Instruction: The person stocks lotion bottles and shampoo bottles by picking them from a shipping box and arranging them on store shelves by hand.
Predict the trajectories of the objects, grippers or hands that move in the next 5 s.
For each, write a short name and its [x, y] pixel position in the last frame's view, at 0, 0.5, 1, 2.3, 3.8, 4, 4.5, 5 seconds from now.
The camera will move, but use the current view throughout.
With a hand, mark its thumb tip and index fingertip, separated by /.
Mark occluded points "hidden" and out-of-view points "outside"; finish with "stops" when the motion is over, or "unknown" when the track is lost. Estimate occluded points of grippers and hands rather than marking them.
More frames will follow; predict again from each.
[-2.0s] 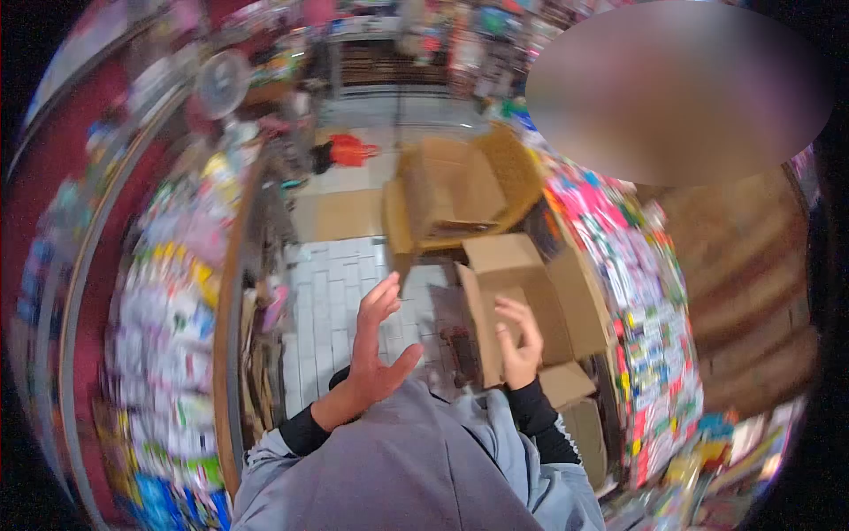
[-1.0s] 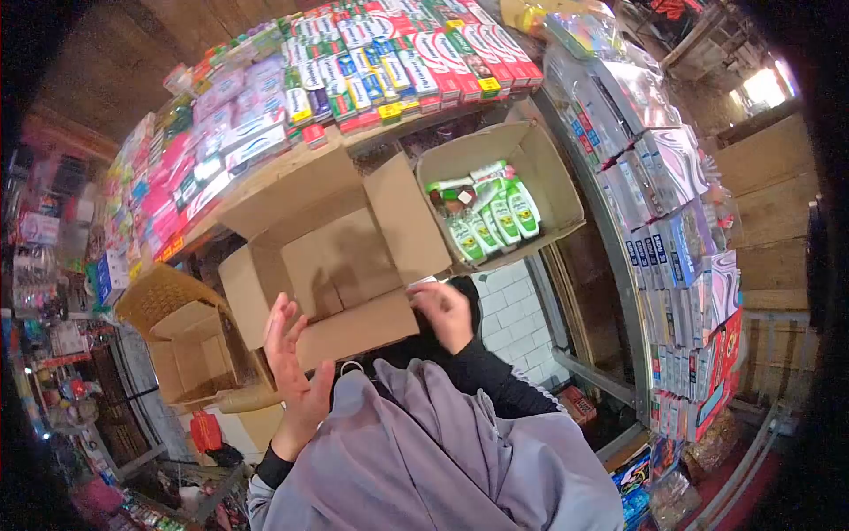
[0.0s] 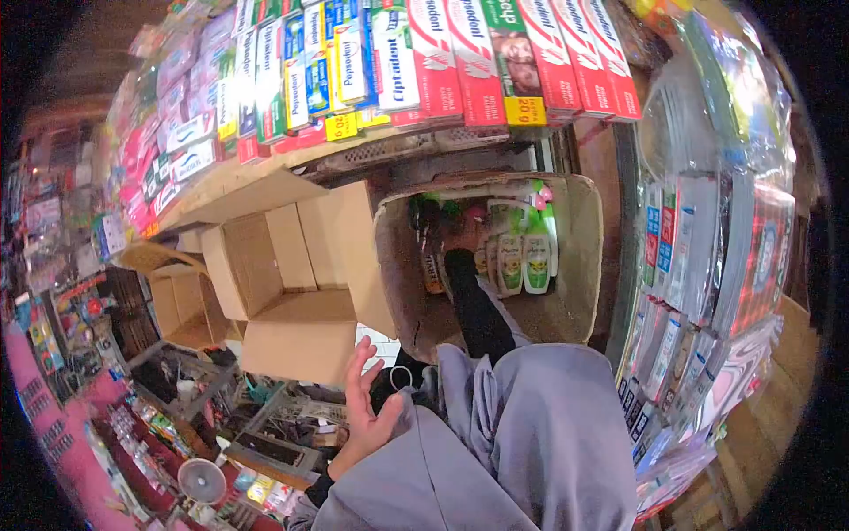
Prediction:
green glass perfume bottle: hidden [430, 220] [436, 336] [295, 482] outside outside outside outside
red glass perfume bottle: hidden hidden hidden [396, 286] outside outside outside outside
left hand: [399, 395]/[362, 348] [398, 402]/[365, 362] [437, 382]/[435, 341] [309, 484]/[311, 456] outside outside outside outside
right hand: [455, 224]/[464, 211] [441, 229]/[458, 207] [462, 347]/[438, 312] [408, 297]/[394, 270] outside outside outside outside

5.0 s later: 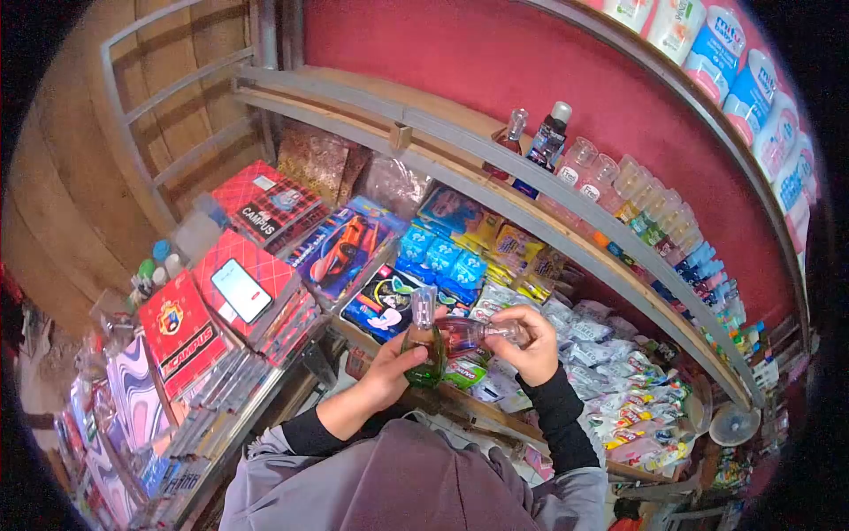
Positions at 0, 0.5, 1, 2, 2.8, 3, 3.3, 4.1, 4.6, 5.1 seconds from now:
green glass perfume bottle: [422, 348] [375, 304] [394, 93] [459, 127] stops
red glass perfume bottle: [467, 335] [422, 308] [389, 288] [369, 278] [372, 254] [373, 213] [369, 186] [436, 119] [441, 124] [445, 121]
left hand: [428, 349]/[442, 321] [388, 315]/[404, 295] [359, 287]/[377, 277] [348, 283]/[361, 261] [352, 265]/[365, 244] [356, 230]/[365, 201] [365, 213]/[356, 169] [344, 302]/[353, 284] [346, 299]/[356, 284] [326, 307]/[337, 294]
right hand: [491, 340]/[496, 319] [380, 286]/[379, 255] [447, 97]/[457, 83] [480, 124]/[482, 112] [463, 99]/[466, 74] [370, 161]/[369, 140] [383, 161]/[380, 152] [447, 111]/[444, 104] [451, 118]/[447, 110] [445, 70]/[440, 42]

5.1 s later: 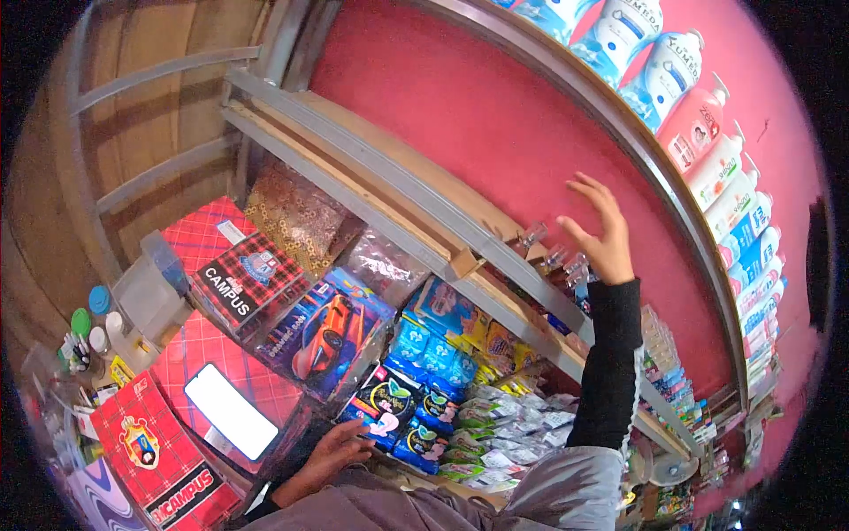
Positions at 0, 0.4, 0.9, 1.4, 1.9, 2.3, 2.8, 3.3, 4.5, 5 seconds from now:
left hand: [357, 445]/[360, 423] [373, 461]/[383, 447] outside unknown
right hand: [564, 222]/[572, 186] [558, 471]/[564, 463] unknown

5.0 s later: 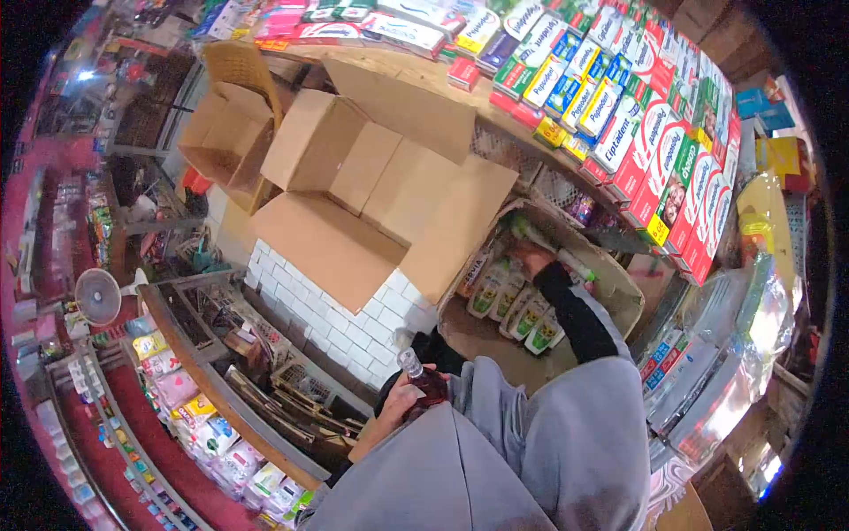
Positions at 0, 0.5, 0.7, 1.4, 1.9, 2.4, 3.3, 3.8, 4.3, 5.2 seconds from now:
red perfume bottle with white tag: [424, 385] [271, 466] [232, 494] [221, 530] outside outside outside outside outside outside
green glass perfume bottle: [515, 252] [301, 431] [219, 474] outside outside outside outside outside outside hidden
left hand: [413, 393]/[430, 365] [265, 479]/[276, 450] [231, 505]/[228, 481] outside/[211, 518] outside outside outside outside outside outside
right hand: [510, 262]/[510, 246] [291, 444]/[279, 420] [212, 481]/[201, 467] [184, 527]/outside outside outside outside outside outside outside

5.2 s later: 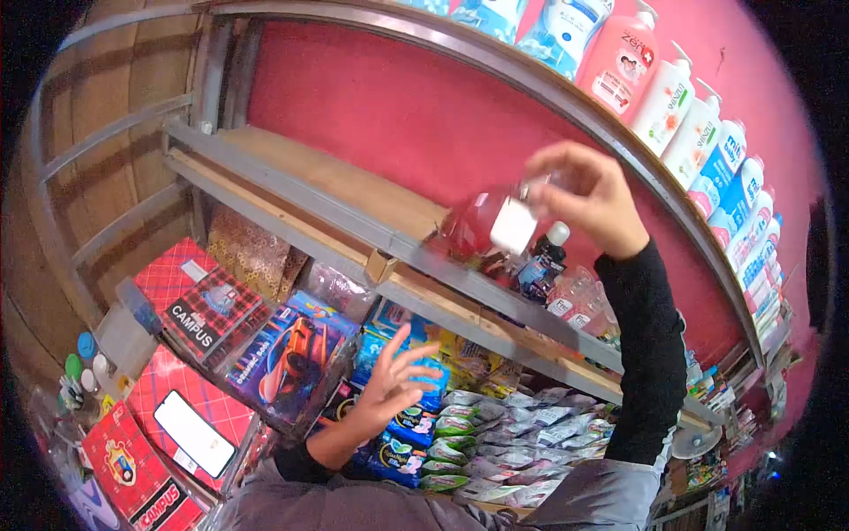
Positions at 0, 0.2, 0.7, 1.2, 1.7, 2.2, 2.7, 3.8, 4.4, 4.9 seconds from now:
red perfume bottle with white tag: [488, 220] [490, 162] [443, 216] [439, 221] [436, 222] hidden hidden hidden hidden hidden
left hand: [423, 392]/[407, 328] [413, 412]/[407, 366] [393, 405]/[392, 368] [398, 405]/[397, 370] [409, 409]/[413, 379] [456, 488]/[465, 469] unknown
right hand: [536, 195]/[530, 172] [512, 151]/[516, 136] [458, 209]/[456, 200] [455, 219]/[447, 206] [496, 199]/[486, 168] [592, 530]/[606, 519] unknown

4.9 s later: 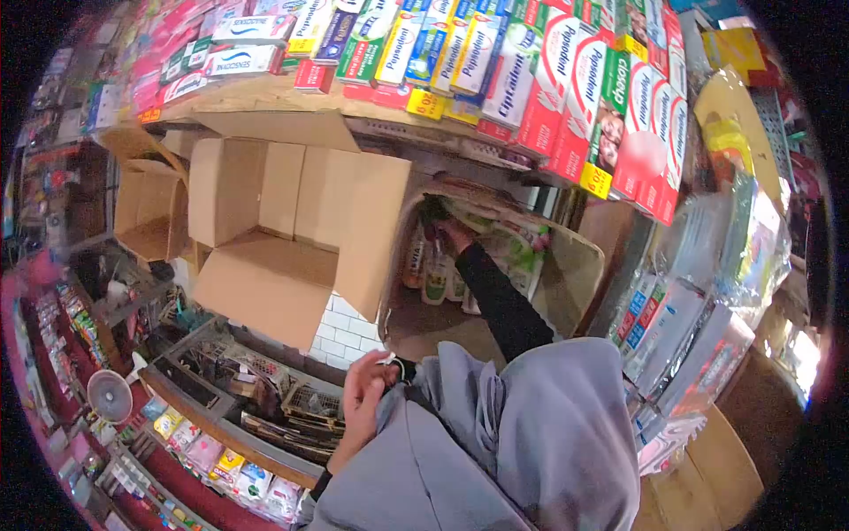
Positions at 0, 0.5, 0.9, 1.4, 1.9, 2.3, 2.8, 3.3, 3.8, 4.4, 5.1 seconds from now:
green perfume bottle with round red tag: [434, 216] [424, 398] [395, 400] [388, 402] [349, 430] [295, 521] outside outside outside outside outside
white lotion bottle with green cap: [497, 245] [497, 245] [497, 245] [496, 247] [483, 268] [323, 501] outside outside outside outside outside
left hand: [381, 379]/[376, 351] [416, 410]/[430, 370] [411, 416]/[393, 388] [404, 416]/[386, 389] [333, 443]/[360, 407] outside/[297, 507] outside/[278, 516] outside outside outside outside
right hand: [437, 224]/[434, 229] [426, 393]/[414, 385] [536, 243]/[535, 237] [508, 247]/[525, 241] [497, 259]/[513, 240] [357, 463]/[333, 448] [273, 522]/[250, 517] outside outside outside outside

